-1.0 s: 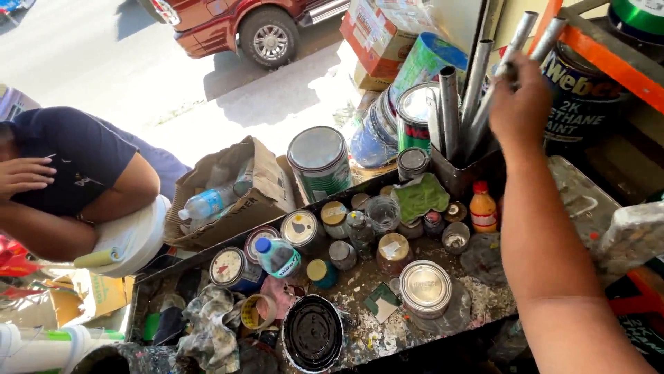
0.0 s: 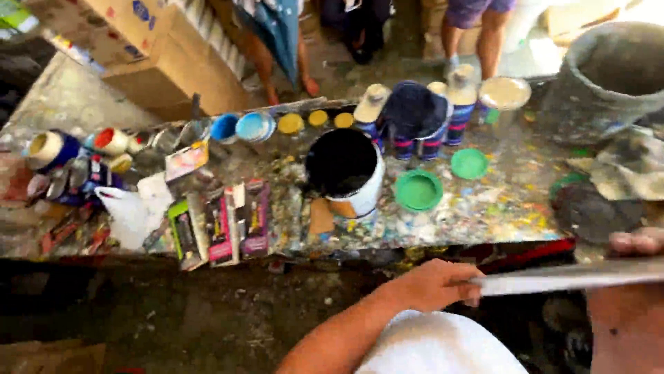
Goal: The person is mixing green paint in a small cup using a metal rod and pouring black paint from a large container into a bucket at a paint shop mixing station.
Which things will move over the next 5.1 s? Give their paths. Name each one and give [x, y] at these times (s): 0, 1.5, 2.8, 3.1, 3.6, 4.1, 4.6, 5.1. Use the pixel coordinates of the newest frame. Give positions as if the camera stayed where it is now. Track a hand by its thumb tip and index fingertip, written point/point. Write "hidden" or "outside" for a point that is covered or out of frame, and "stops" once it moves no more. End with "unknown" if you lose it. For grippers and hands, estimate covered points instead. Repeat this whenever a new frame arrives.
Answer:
metal stirring rod: [571, 277] [424, 157] [421, 163] [418, 165] [421, 148] [424, 159] [418, 158] [446, 144]
left hand: [474, 290]/[485, 286] [401, 227]/[386, 192] [425, 217]/[395, 177] stops
right hand: [649, 249]/[624, 229] [420, 186]/[419, 176] [425, 196]/[421, 192] [422, 195]/[418, 190] [419, 183]/[416, 176] [423, 185]/[422, 179] [422, 187]/[420, 184] [432, 172]/[437, 166]

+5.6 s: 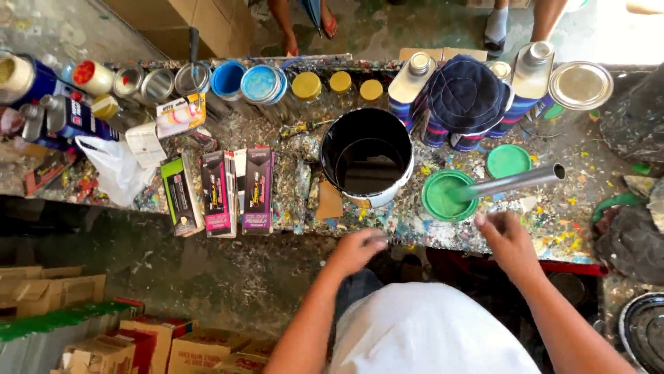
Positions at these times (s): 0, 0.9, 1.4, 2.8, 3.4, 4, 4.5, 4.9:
large black paint bucket: [367, 156] [367, 156] [374, 153] [388, 141] [391, 143] [389, 146] stops
small cup of green paint: [449, 196] [439, 205] stops
left hand: [383, 242]/[382, 230] [316, 110]/[333, 106] [342, 100]/[354, 110] [367, 211]/[361, 184] [377, 217]/[370, 188] stops
right hand: [471, 220]/[481, 223] [404, 216]/[464, 211] [413, 177]/[423, 183] [443, 108]/[429, 105] [445, 116]/[433, 113] [444, 119]/[433, 116] stops

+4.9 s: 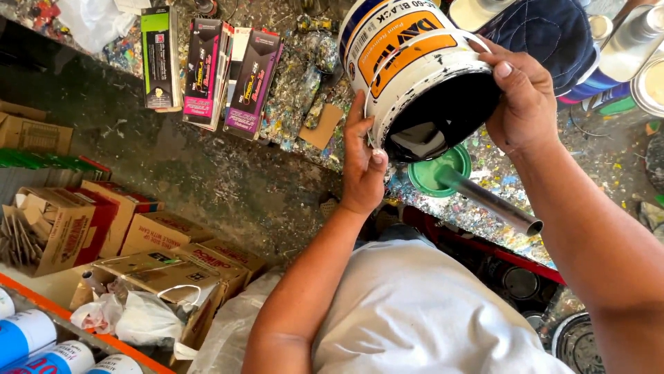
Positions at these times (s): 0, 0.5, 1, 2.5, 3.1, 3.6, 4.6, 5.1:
large black paint bucket: [417, 77] [418, 76] [417, 75] [444, 58] [451, 45] [399, 69] [387, 51] [387, 51]
metal stirring rod: [490, 201] [490, 201] [490, 201] [490, 201] [490, 201] [490, 201] [457, 179] [496, 164]
left hand: [376, 155]/[375, 118] [377, 156]/[376, 120] [378, 157]/[376, 122] [366, 106]/[362, 69] [349, 40]/[353, 19] [343, 30]/[345, 37] [405, 201]/[424, 138] [418, 201]/[441, 138]
right hand: [499, 66]/[488, 58] [499, 67]/[490, 58] [498, 68]/[490, 60] outside [574, 49]/outside [444, 37]/[442, 29] [435, 181]/[443, 171] [460, 165]/[467, 163]

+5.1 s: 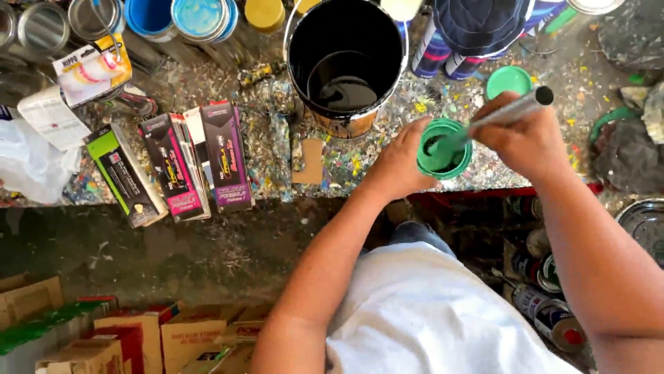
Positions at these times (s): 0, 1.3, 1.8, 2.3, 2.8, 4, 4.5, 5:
small cup of green paint: [444, 149] [430, 147] stops
metal stirring rod: [496, 118] [484, 129] [475, 109] [473, 120] [467, 127] [493, 129] [464, 116] [474, 117]
left hand: [438, 184]/[429, 119] [428, 182]/[410, 119] stops
right hand: [465, 136]/[469, 130] [458, 137]/[461, 133] [447, 128]/[448, 125] [448, 137]/[447, 134] [436, 141]/[441, 135] [466, 129]/[470, 127] [432, 132]/[440, 129] [449, 133]/[447, 132]

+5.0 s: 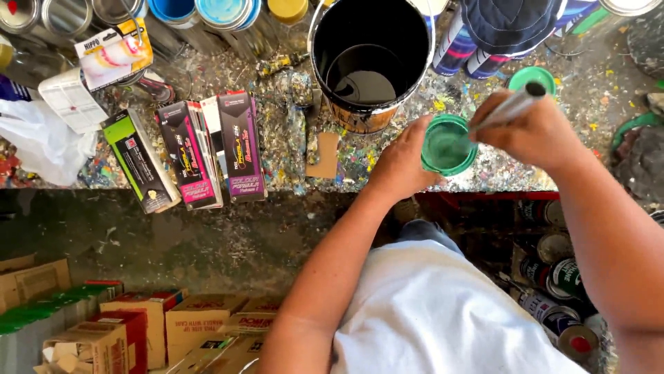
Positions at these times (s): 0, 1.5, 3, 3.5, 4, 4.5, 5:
metal stirring rod: [500, 114] [511, 116] [493, 104] [527, 131] [489, 123] [490, 136] [564, 114]
right hand: [472, 131]/[471, 129] [482, 126]/[485, 123] [460, 126]/[463, 123] [495, 132]/[500, 125] [460, 139]/[465, 135] [459, 153]/[459, 151] [506, 125]/[509, 115]

